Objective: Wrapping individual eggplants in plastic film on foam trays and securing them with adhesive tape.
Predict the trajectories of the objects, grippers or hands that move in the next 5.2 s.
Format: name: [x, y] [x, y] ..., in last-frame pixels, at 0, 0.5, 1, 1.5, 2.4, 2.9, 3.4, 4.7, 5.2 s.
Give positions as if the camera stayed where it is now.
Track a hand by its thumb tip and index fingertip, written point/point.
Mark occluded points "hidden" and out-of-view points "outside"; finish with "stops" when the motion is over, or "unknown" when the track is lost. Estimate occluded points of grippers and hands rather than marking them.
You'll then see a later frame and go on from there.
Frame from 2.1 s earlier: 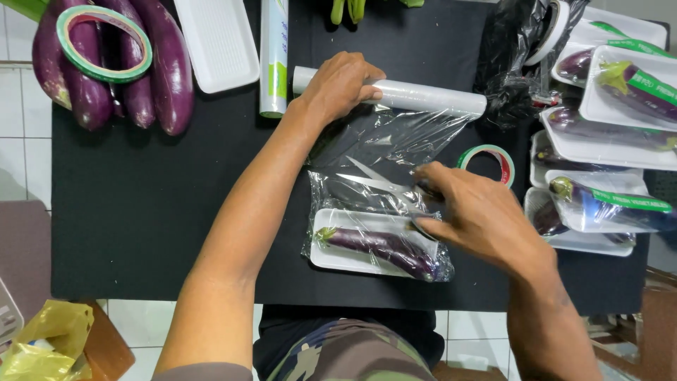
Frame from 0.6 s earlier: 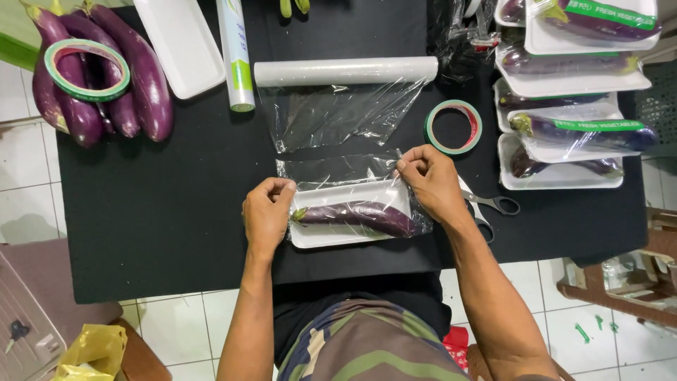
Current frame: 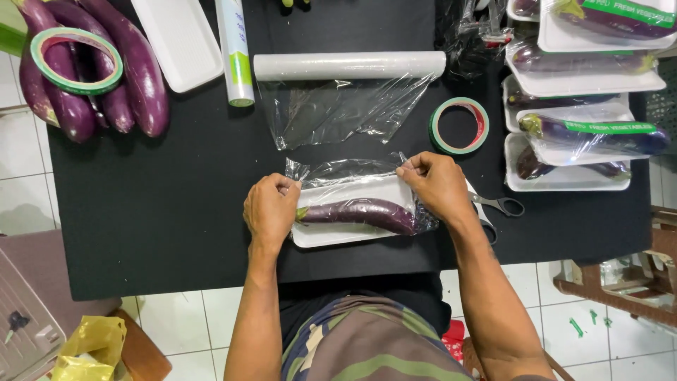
film-wrapped foam tray with eggplant: [354, 212] [356, 215] [354, 209] [344, 182] [342, 184] [342, 204] [344, 212] stops
left hand: [297, 186]/[293, 190] [301, 184]/[299, 180] [298, 175]/[302, 179] [287, 178]/[294, 186] [280, 172]/[291, 186] [285, 199]/[286, 209] [289, 210]/[288, 226] [289, 205]/[270, 187] [290, 201]/[285, 193]
right hand: [401, 174]/[405, 172] [404, 178]/[406, 184] [390, 165]/[389, 174] [398, 159]/[397, 170] [389, 157]/[387, 167] [391, 181]/[391, 189] [382, 198]/[388, 202] [381, 205]/[392, 200] [305, 253]/[300, 221]

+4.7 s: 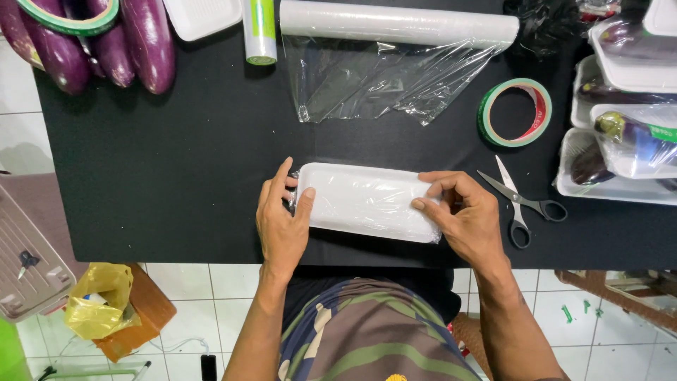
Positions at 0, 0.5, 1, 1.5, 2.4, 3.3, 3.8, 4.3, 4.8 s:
film-wrapped foam tray with eggplant: [368, 201] [372, 202] [379, 201] [377, 200] [384, 225] [369, 212] [365, 227] [370, 224] [377, 224]
left hand: [309, 189]/[289, 165] [310, 182]/[304, 171] [357, 242]/[352, 208] [349, 241]/[340, 192] [306, 193]/[323, 184] [309, 185]/[330, 167] [332, 178]/[355, 185] [338, 176]/[357, 183] [363, 167]/[372, 184]
right hand: [413, 200]/[426, 196] [325, 248]/[323, 212] [359, 243]/[355, 204] [439, 234]/[464, 181] [452, 201]/[440, 222] [426, 241]/[408, 248] [408, 190]/[405, 191] [432, 194]/[426, 188] [401, 166]/[404, 167]

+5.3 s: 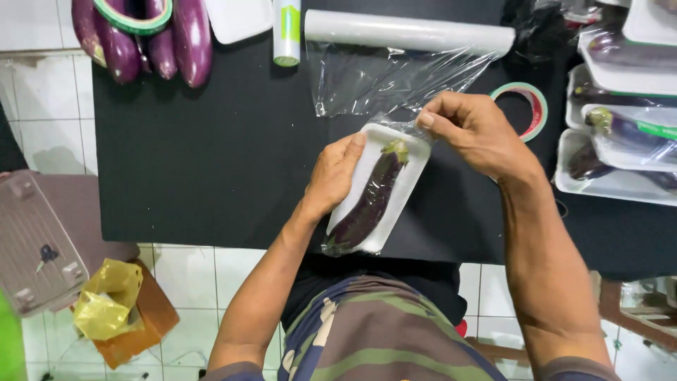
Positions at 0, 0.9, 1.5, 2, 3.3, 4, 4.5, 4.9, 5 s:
film-wrapped foam tray with eggplant: [376, 190] [376, 197] [377, 195] [397, 167] [393, 173] [400, 161] [395, 153] [399, 152] [385, 181]
left hand: [359, 133]/[371, 155] [363, 141]/[377, 127] [378, 121]/[377, 146] [390, 126]/[394, 139] [403, 190]/[394, 204] [386, 171]/[372, 127] [410, 172]/[422, 155] [381, 99]/[401, 106] [366, 104]/[379, 124]
right hand: [418, 118]/[418, 125] [408, 140]/[400, 137] [408, 127]/[400, 142] [429, 131]/[415, 136] [424, 193]/[433, 193] [469, 190]/[459, 153] [433, 191]/[435, 171] [438, 112]/[435, 101] [421, 117]/[415, 119]

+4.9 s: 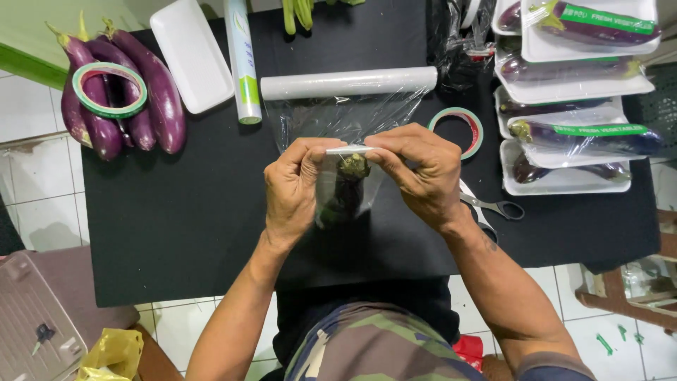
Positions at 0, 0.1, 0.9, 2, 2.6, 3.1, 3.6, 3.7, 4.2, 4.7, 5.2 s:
film-wrapped foam tray with eggplant: [349, 185] [346, 212] [345, 219] [348, 222] [348, 222] [348, 222] [348, 222] [348, 222] [343, 220] [342, 237] [340, 241]
small piece of clear tape: hidden hidden hidden hidden [459, 93] [386, 167] [361, 197] [364, 193] [374, 175] [380, 261] [356, 248]
left hand: [320, 147]/[342, 148] [315, 150]/[332, 163] [336, 151]/[328, 168] [472, 64]/[488, 43] [452, 63]/[480, 23] [385, 161]/[385, 135] [354, 188]/[350, 166] [351, 186]/[349, 165] [379, 220]/[331, 163] [380, 258]/[336, 214] [373, 255]/[339, 219]
right hand: [370, 149]/[366, 141] [362, 154]/[357, 156] [428, 113]/[422, 128] [490, 63]/[482, 75] [484, 93]/[463, 100] [401, 169]/[389, 175] [365, 205]/[368, 171] [367, 200]/[366, 195] [380, 175]/[378, 175] [399, 261]/[400, 274] [352, 261]/[373, 261]

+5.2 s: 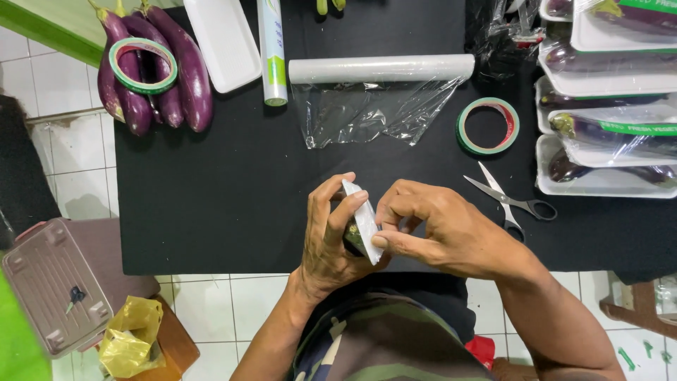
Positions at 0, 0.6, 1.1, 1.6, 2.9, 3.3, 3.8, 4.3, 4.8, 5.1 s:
film-wrapped foam tray with eggplant: [361, 222] [350, 213] [363, 196] [378, 203] [378, 203] [364, 197] [403, 226] [376, 238] [333, 208] [317, 207]
small piece of clear tape: hidden hidden hidden hidden hidden [453, 155] [428, 210] [386, 212] hidden hidden
left hand: [394, 239]/[363, 198] [396, 230]/[346, 179] [417, 211]/[406, 142] [507, 51]/outside [505, 48]/[527, 35] [407, 212]/[398, 140] [409, 258]/[409, 189] [393, 263]/[396, 214] [358, 230]/[299, 179] [259, 174]/[258, 171]
right hand: [373, 242]/[394, 243] [368, 283]/[365, 219] [568, 36]/[567, 25] [550, 5]/[545, 22] [494, 87]/[472, 96] [465, 153]/[451, 162] [435, 205]/[440, 226] [383, 223]/[401, 222] [405, 212]/[367, 201] [386, 222]/[364, 201]

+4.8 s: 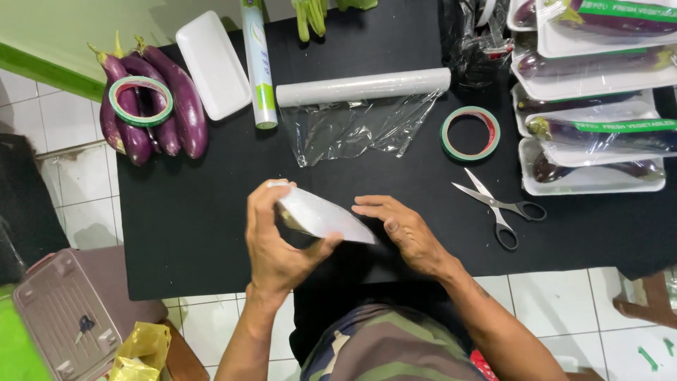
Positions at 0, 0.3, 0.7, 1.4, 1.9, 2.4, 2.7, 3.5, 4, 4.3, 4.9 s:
film-wrapped foam tray with eggplant: [320, 217] [309, 217] [343, 218] [343, 216] [346, 213] [357, 204] [337, 217] [331, 221] [332, 228] [329, 231] [332, 223]
left hand: [344, 237]/[285, 191] [250, 189]/[251, 185] [277, 235]/[285, 263] [484, 70]/[488, 10] [375, 231]/[364, 166] [365, 218]/[320, 187] [356, 239]/[292, 194] [308, 229]/[298, 191] [306, 235]/[309, 194] [305, 235]/[308, 194] [294, 230]/[296, 190]
right hand: [389, 218]/[355, 209] [374, 227]/[354, 209] [402, 170]/[400, 169] [518, 24]/[513, 34] [400, 209]/[395, 195] [383, 220]/[385, 190] [351, 206]/[355, 196] [333, 202]/[329, 198] [313, 220]/[309, 187] [312, 207]/[315, 212] [318, 175]/[316, 183]

